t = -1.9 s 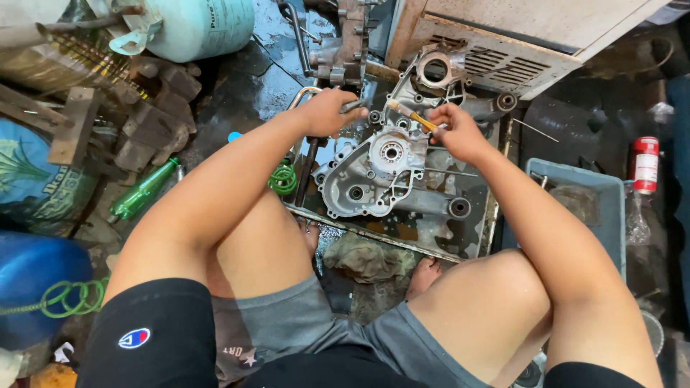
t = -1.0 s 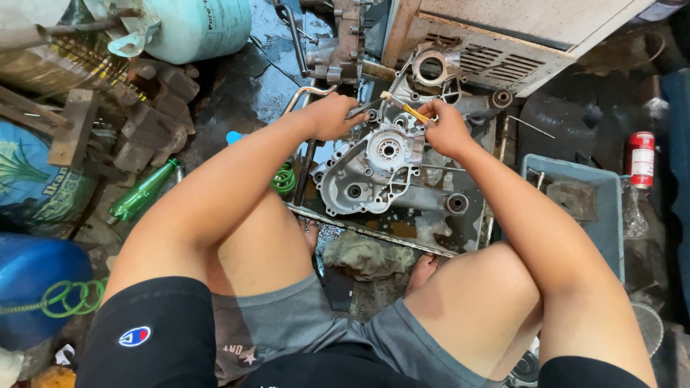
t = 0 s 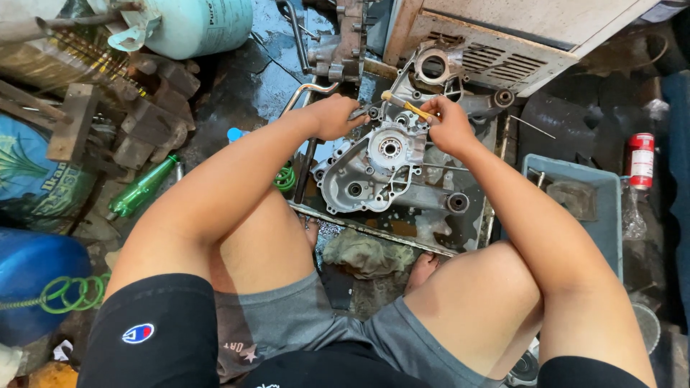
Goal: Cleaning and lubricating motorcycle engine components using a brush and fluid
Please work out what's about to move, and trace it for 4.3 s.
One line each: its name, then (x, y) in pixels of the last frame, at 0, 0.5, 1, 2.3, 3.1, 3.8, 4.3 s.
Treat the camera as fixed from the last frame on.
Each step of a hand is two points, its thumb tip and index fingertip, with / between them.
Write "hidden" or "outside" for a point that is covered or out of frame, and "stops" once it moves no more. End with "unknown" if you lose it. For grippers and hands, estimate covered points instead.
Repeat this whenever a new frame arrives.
right hand: (430, 119)/(423, 111) (427, 120)/(420, 114) (429, 122)/(422, 115) (429, 120)/(424, 116) (430, 120)/(424, 114) (431, 122)/(426, 115) (442, 119)/(437, 109)

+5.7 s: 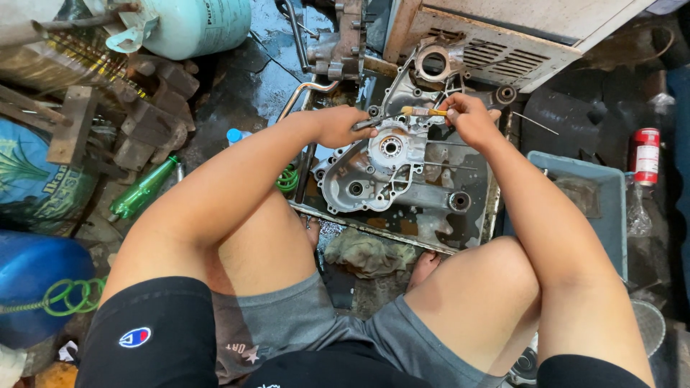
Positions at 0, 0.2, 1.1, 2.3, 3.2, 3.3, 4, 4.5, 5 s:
yellow-handled brush: (429, 112) (428, 112) (430, 112) (422, 112) (417, 119) (415, 122) (414, 122) (413, 121) (402, 121)
metal air blow gun: (363, 125) (364, 125) (362, 126) (361, 126) (362, 128) (362, 128) (362, 129) (325, 112) (136, 160)
left hand: (373, 128)/(354, 133) (373, 128)/(354, 132) (372, 130)/(355, 135) (370, 130)/(350, 135) (369, 135)/(348, 138) (368, 135)/(348, 139) (368, 136)/(348, 140) (335, 127)/(318, 132) (161, 168)/(157, 179)
right hand: (451, 113)/(442, 112) (449, 115)/(440, 113) (451, 114)/(442, 113) (445, 114)/(438, 114) (436, 118)/(431, 118) (436, 119)/(432, 120) (434, 119)/(429, 120) (432, 120)/(428, 119) (423, 121)/(420, 120)

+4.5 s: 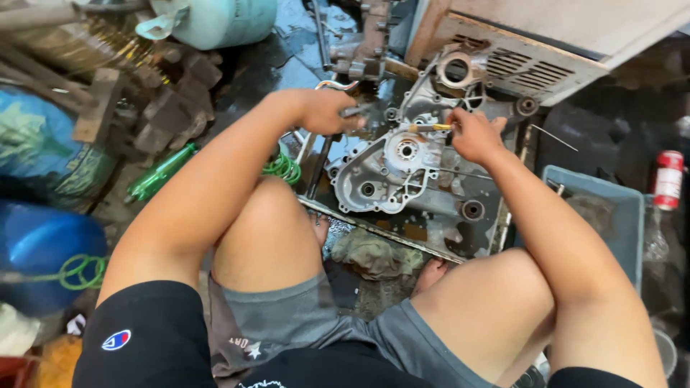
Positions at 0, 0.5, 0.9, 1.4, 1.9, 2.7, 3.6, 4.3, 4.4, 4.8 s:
yellow-handled brush: (436, 127) (424, 125) (423, 134) (414, 133) (420, 145) (470, 82) (579, 102) (543, 184) (538, 195) (500, 162)
metal air blow gun: (354, 110) (168, 142) (167, 201) (199, 219) (206, 216) hidden hidden hidden hidden hidden
translucent plastic bottle with blue cap: (258, 135) (258, 135) (258, 135) (258, 135) (265, 147) (376, 107) (503, 48) (466, 162) (469, 168) (412, 174)
left hand: (361, 126)/(343, 129) (189, 151)/(183, 163) (180, 205)/(182, 222) (209, 220)/(200, 228) (278, 163)/(242, 138) (386, 129)/(387, 114) (380, 53)/(401, 58) (376, 80)/(377, 117) (377, 81)/(380, 121) (410, 134)/(403, 143)
right hand: (455, 127)/(451, 126) (446, 128)/(442, 126) (444, 138)/(441, 134) (436, 139)/(433, 136) (440, 150)/(439, 146) (429, 108)/(445, 87) (576, 58)/(560, 44) (513, 158)/(521, 160) (519, 163)/(521, 163) (468, 144)/(486, 151)

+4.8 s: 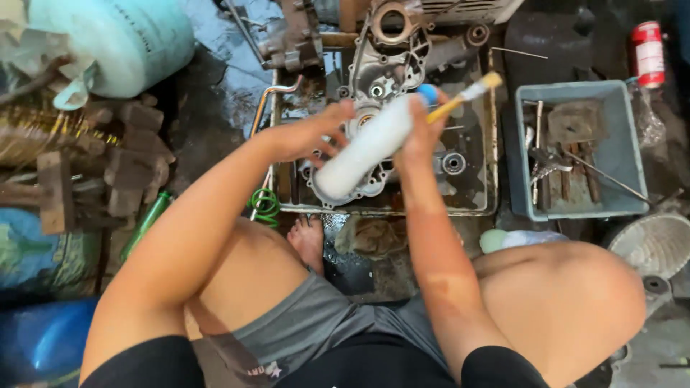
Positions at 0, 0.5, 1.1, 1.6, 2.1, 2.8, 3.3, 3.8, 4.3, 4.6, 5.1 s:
yellow-handled brush: (458, 100) (512, 5) (480, 80) (474, 91) (463, 89) (459, 92) (458, 93) stops
translucent plastic bottle with blue cap: (372, 145) (316, 146) (304, 161) (295, 156) (314, 146) (311, 149) (299, 141) (311, 139) (322, 136) (318, 137) (293, 139)
left hand: (349, 109)/(354, 116) (305, 171)/(319, 138) (291, 180)/(307, 158) (287, 176)/(301, 155) (303, 167)/(315, 144) (298, 171)/(310, 148) (288, 165)/(296, 143) (301, 163)/(306, 141) (314, 160)/(318, 137) (308, 158)/(313, 135) (281, 162)/(286, 140)
right hand: (420, 93)/(441, 94) (489, 5)/(476, 10) (481, 92)/(494, 101) (478, 100)/(492, 113) (467, 97)/(482, 108) (466, 106)/(476, 111) (465, 109)/(476, 115) stops

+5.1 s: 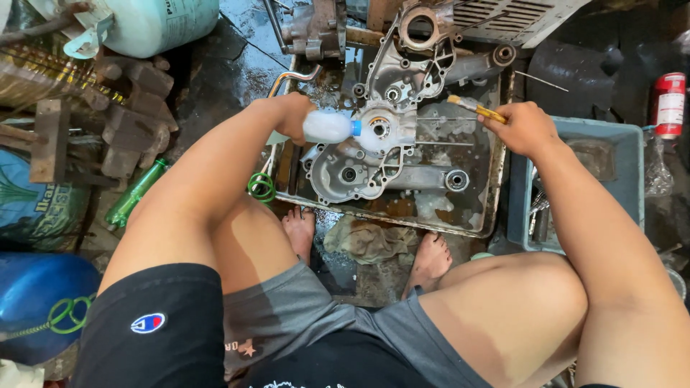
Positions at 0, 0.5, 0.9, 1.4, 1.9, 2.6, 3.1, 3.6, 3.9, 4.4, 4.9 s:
yellow-handled brush: (480, 110) (480, 107) (477, 107) (401, 124) (376, 111) (379, 112) (375, 120) (402, 109) (485, 115) (394, 119) (386, 113)
translucent plastic bottle with blue cap: (313, 127) (306, 129) (303, 125) (314, 93) (324, 101) (316, 108) (315, 111) (329, 104) (388, 103) (343, 107) (328, 113)
left hand: (299, 147)/(306, 127) (292, 148)/(298, 130) (286, 145)/(295, 126) (306, 120)/(314, 88) (313, 126)/(323, 100) (305, 134)/(309, 115) (305, 137)/(309, 116) (320, 130)/(323, 105) (369, 130)/(372, 114) (319, 133)/(326, 112) (304, 137)/(310, 120)
right hand: (485, 124)/(495, 131) (485, 123)/(493, 127) (482, 124)/(490, 125) (411, 130)/(409, 124) (371, 115)/(373, 115) (372, 117)/(375, 117) (371, 119)/(378, 122) (400, 113)/(406, 119) (482, 117)/(481, 124) (386, 124)/(391, 125) (378, 114)/(388, 118)

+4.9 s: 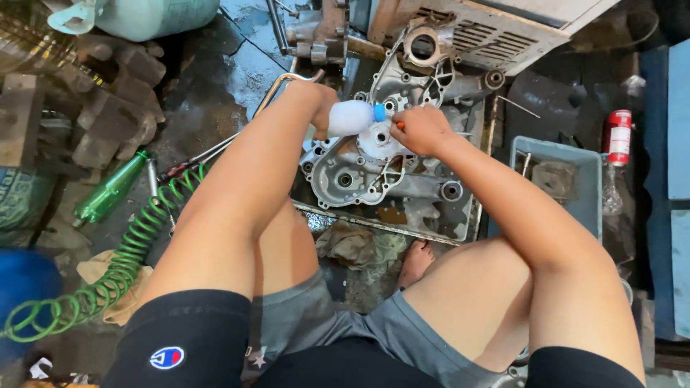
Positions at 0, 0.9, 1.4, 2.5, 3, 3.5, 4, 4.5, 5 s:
yellow-handled brush: (397, 126) (394, 120) (410, 116) (401, 127) (387, 125) (394, 125) (397, 129) (509, 143) (539, 182)
translucent plastic bottle with blue cap: (340, 120) (338, 124) (338, 134) (337, 115) (334, 121) (333, 122) (335, 123) (372, 152) (400, 178)
left hand: (315, 142)/(319, 125) (316, 146)/(323, 126) (314, 153)/(320, 133) (316, 132)/(326, 115) (319, 143)/(326, 125) (317, 143)/(321, 128) (318, 143)/(320, 130) (355, 174)/(368, 154) (384, 197)/(395, 180)
right hand: (389, 126)/(397, 132) (385, 129)/(389, 132) (405, 120)/(409, 124) (395, 130)/(397, 132) (385, 126)/(390, 128) (385, 127)/(387, 130) (389, 128)/(391, 134) (515, 144)/(507, 143) (541, 179)/(536, 182)

